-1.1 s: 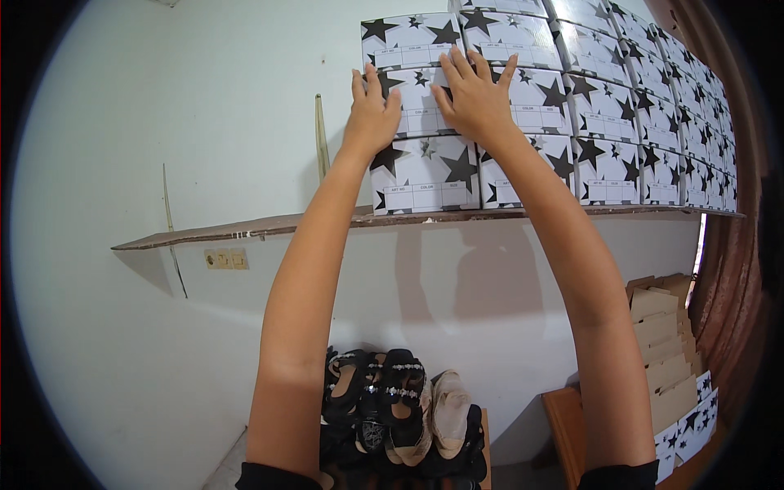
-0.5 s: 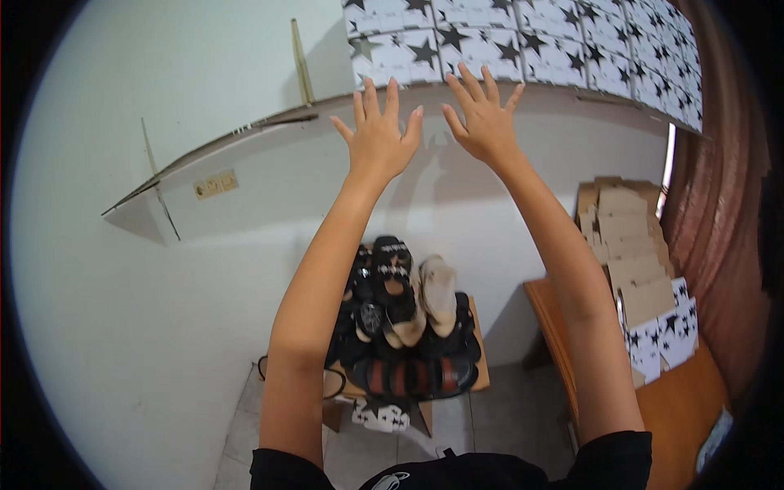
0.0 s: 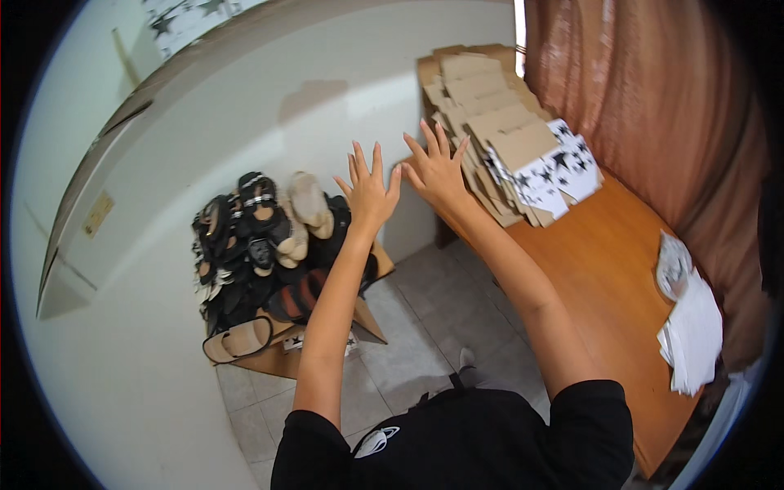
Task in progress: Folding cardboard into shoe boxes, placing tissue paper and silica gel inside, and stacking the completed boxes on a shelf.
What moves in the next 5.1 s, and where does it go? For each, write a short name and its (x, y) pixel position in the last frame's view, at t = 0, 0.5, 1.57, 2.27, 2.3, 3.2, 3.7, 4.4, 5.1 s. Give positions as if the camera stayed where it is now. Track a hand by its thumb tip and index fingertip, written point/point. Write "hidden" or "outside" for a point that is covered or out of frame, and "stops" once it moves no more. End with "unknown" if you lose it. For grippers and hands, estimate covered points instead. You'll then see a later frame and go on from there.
star-patterned cardboard shoe box blank: (539, 156) (539, 156) (593, 222) (589, 227) (587, 226) (583, 251) (594, 271) (602, 263) (605, 268)
star-patterned cardboard shoe box blank: hidden hidden (548, 204) (554, 195) (554, 190) (556, 160) stops
left hand: (400, 171)/(376, 147) (522, 225)/(512, 205) (572, 275)/(573, 256) (532, 220)/(527, 222) (532, 214)/(527, 217) (553, 232)/(538, 213) (575, 294)/(577, 256) (574, 291)/(565, 247) (558, 248)/(563, 222)

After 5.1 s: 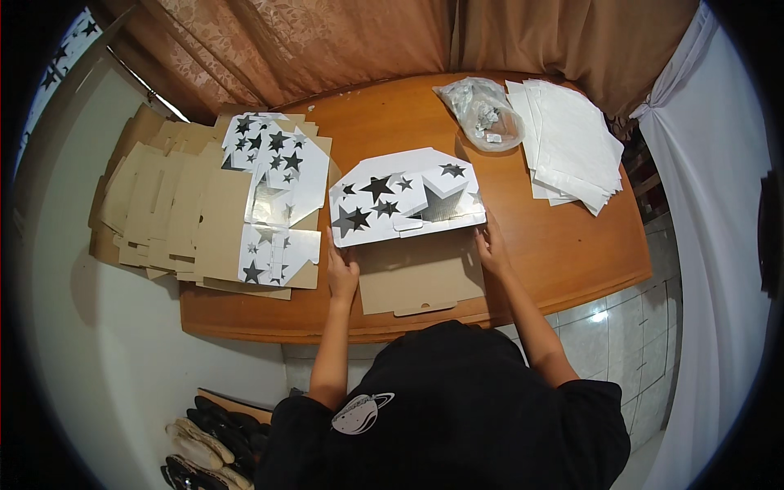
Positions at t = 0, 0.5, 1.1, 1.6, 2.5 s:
left hand: (347, 252)/(324, 231) (351, 252)/(329, 227) (349, 247)/(343, 225) stops
right hand: (482, 233)/(488, 205) (486, 220)/(482, 201) (480, 217)/(485, 201) (483, 233)/(483, 202) (478, 224)/(484, 204)

